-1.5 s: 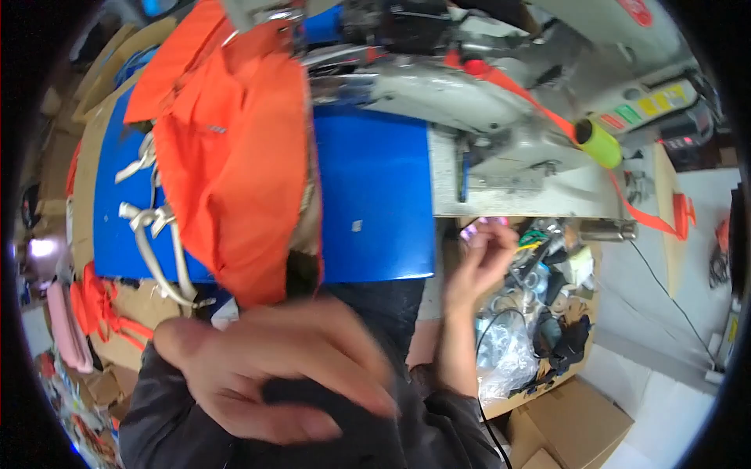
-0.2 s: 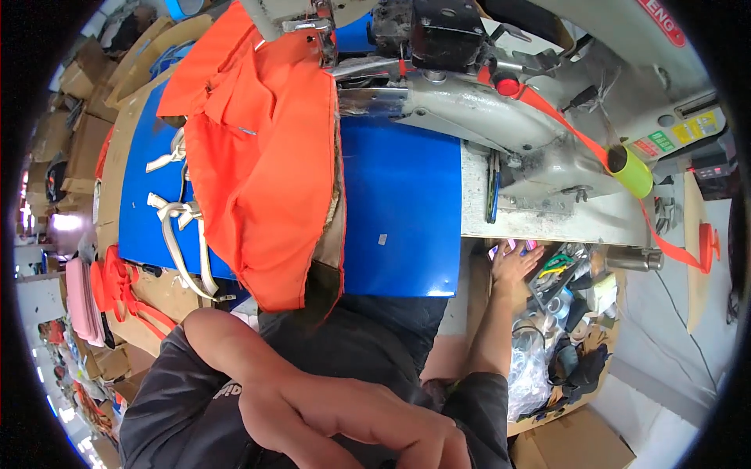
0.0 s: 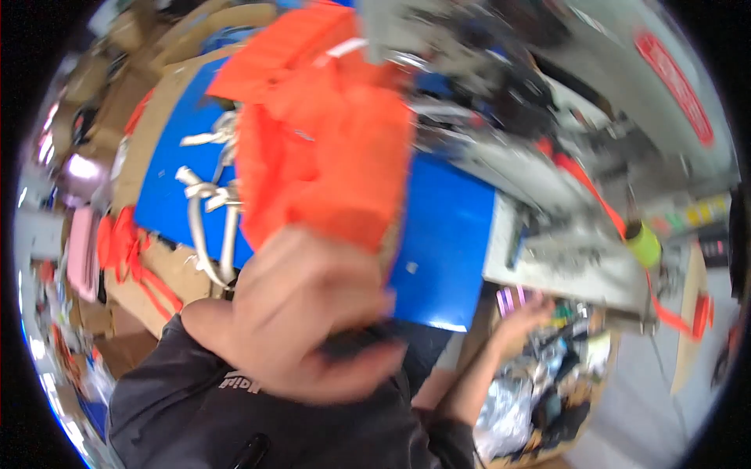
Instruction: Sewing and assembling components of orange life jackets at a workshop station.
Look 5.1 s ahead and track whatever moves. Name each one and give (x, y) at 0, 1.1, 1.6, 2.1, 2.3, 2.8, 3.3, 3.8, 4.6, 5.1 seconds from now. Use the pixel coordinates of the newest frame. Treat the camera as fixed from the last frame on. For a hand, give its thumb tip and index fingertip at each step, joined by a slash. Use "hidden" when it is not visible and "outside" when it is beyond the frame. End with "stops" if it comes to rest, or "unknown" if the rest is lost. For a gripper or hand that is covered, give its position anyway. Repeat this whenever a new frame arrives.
orange life jacket with white straps: (319, 135) (283, 135) (271, 127) (281, 108) (288, 106) (282, 118) (276, 136) (272, 140) (291, 124) (293, 125)
left hand: (395, 371)/(410, 324) (382, 261)/(400, 213) (395, 268)/(411, 225) (403, 244)/(416, 203) (404, 233)/(414, 203) (364, 276)/(386, 231) (359, 303)/(384, 267) (357, 306)/(376, 279) (362, 254)/(381, 215) (364, 251)/(393, 208)
right hand: (535, 292)/(554, 297) (412, 221)/(407, 203) (423, 213)/(420, 191) (430, 188)/(427, 171) (432, 178)/(431, 157) (410, 232)/(423, 196) (413, 250)/(416, 215) (410, 262)/(416, 219) (400, 232)/(416, 201) (422, 191)/(432, 164)

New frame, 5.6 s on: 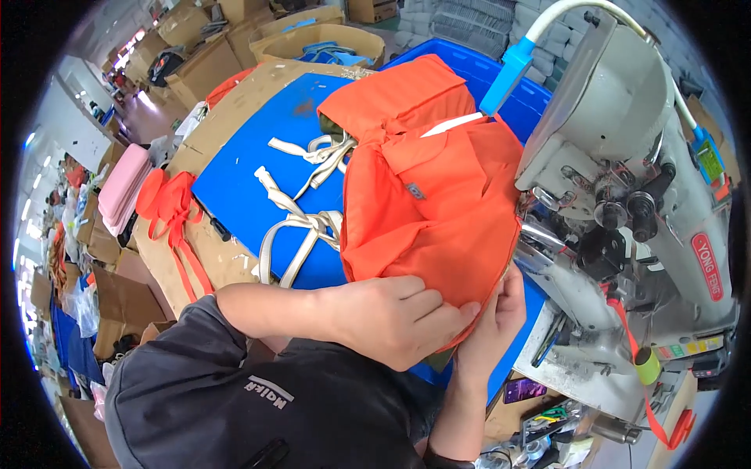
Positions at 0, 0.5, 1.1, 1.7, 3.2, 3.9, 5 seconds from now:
orange life jacket with white straps: (431, 191) (436, 190) (440, 188) (437, 179) (443, 182) (434, 175) (438, 156)
left hand: (421, 326)/(472, 301) (434, 312)/(479, 290) (446, 311)/(477, 289) (461, 292)/(485, 271) (467, 257)/(477, 255) (455, 304)/(496, 266) (474, 270)/(504, 244)
right hand: (495, 271)/(494, 248) (507, 255)/(506, 232) (499, 277)/(508, 250) (509, 258)/(513, 235) (487, 287)/(490, 263) (491, 296)/(492, 270) (509, 264)/(505, 243)

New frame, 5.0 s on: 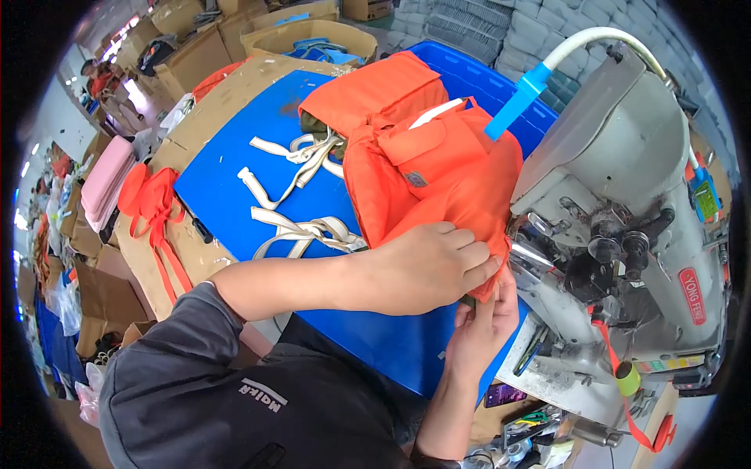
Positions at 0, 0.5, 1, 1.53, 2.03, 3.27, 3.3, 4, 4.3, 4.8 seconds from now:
orange life jacket with white straps: (428, 166) (429, 165) (433, 166) (435, 179) (432, 144) (430, 155) stops
left hand: (460, 284)/(492, 259) (460, 283)/(493, 259) (479, 265)/(479, 254) (529, 172)/(526, 163) (525, 172)/(527, 157) (474, 282)/(481, 276) (475, 280)/(482, 274) (475, 280)/(484, 268) (473, 286)/(482, 274) (467, 276)/(482, 260)
right hand: (496, 278)/(491, 257) (498, 278)/(493, 257) (511, 282)/(499, 293) (497, 277)/(489, 297) (497, 272)/(486, 288) (493, 277)/(484, 280) (494, 276)/(485, 279) (506, 277)/(494, 283) (521, 270)/(500, 282) (506, 265)/(493, 280)

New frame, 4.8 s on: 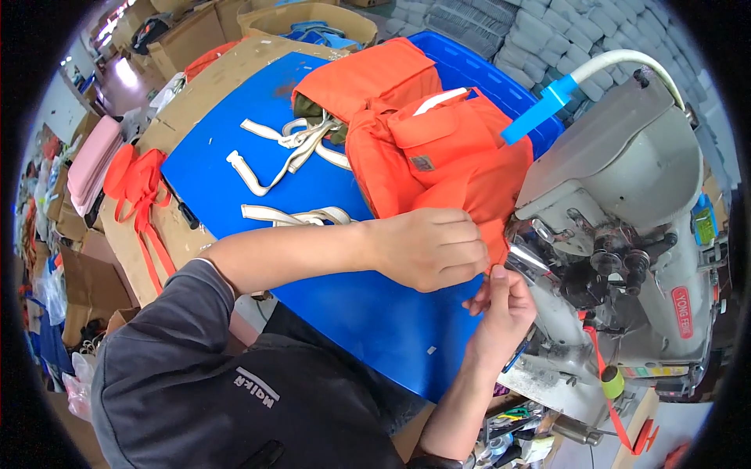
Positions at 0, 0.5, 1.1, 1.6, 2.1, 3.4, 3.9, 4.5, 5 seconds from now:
orange life jacket with white straps: (432, 147) (428, 140) (433, 134) (432, 133) (413, 125) stops
orange life jacket with white straps: hidden hidden hidden hidden hidden (146, 390) (141, 390) (151, 375) (63, 338)
left hand: (462, 274)/(478, 259) (476, 250)/(485, 239) (483, 239)/(497, 230) (480, 245)/(496, 234) (485, 233)/(493, 215) (182, 358)/(177, 364) (164, 355)/(171, 367) (175, 354)/(176, 354) unknown
right hand: (501, 265)/(487, 279) (505, 273)/(495, 277) (693, 369)/(698, 380) unknown

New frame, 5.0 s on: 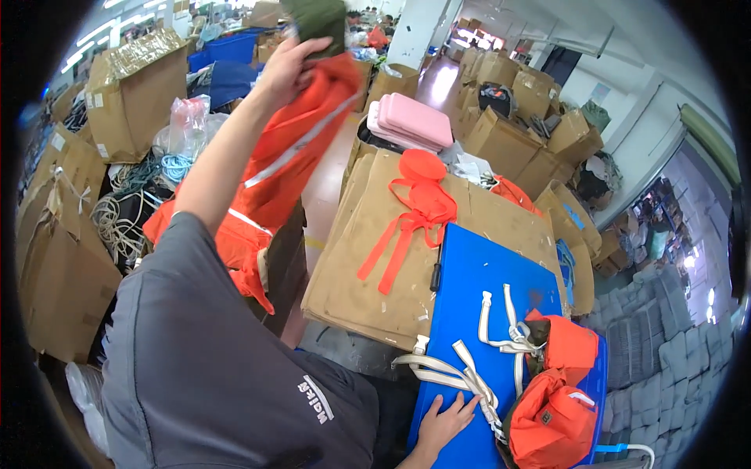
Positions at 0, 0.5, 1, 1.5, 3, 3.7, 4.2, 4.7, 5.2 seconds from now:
orange life jacket with white straps: (291, 141) (550, 245) (554, 394) (584, 381) (531, 420) (533, 432) (530, 427) stops
left hand: (325, 37)/(327, 41) (668, 102)/(642, 122) (533, 397)/(567, 354) (523, 317)/(540, 288) (529, 445)/(536, 445) (526, 466)/(536, 466) (514, 468)/(528, 468) outside outside/(532, 468)
right hand: (440, 401)/(464, 397) (528, 404)/(591, 390) (582, 405)/(580, 411) (594, 428)/(589, 430) (532, 460)/(543, 459) outside outside outside outside

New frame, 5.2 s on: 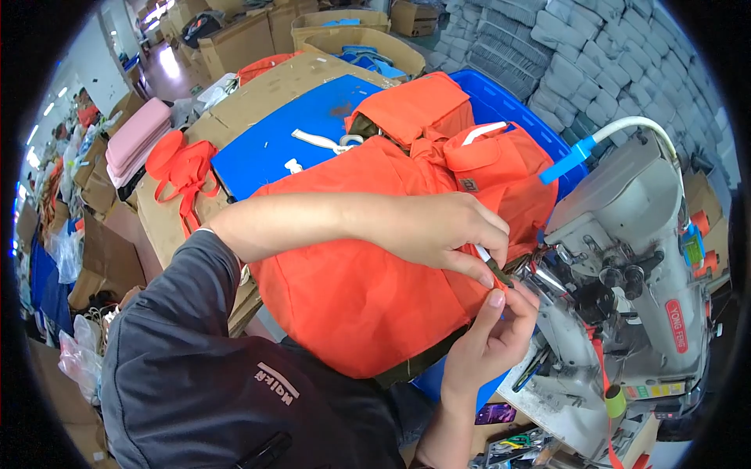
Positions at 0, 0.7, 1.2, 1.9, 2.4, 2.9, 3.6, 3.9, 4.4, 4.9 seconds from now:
orange life jacket with white straps: (364, 267) (370, 264) (369, 270) (370, 273) (367, 273) (393, 273) (406, 264) (395, 265) (382, 269) (371, 262)
left hand: (480, 290)/(491, 267) (488, 294)/(494, 279) (500, 297)/(503, 281) (497, 300)/(499, 288) (492, 312)/(498, 302) (507, 248)/(512, 243) (516, 175)/(514, 179) (519, 191)/(518, 188) (511, 279)/(513, 270) (508, 296)/(513, 287)
right hand: (497, 291)/(502, 290) (501, 298)/(506, 302) (511, 302)/(515, 302) (504, 309)/(506, 313) (501, 313)/(506, 318) (506, 275)/(509, 274) (457, 327)/(497, 307) (430, 338)/(443, 341) (509, 306)/(517, 298) (506, 305)/(513, 307)

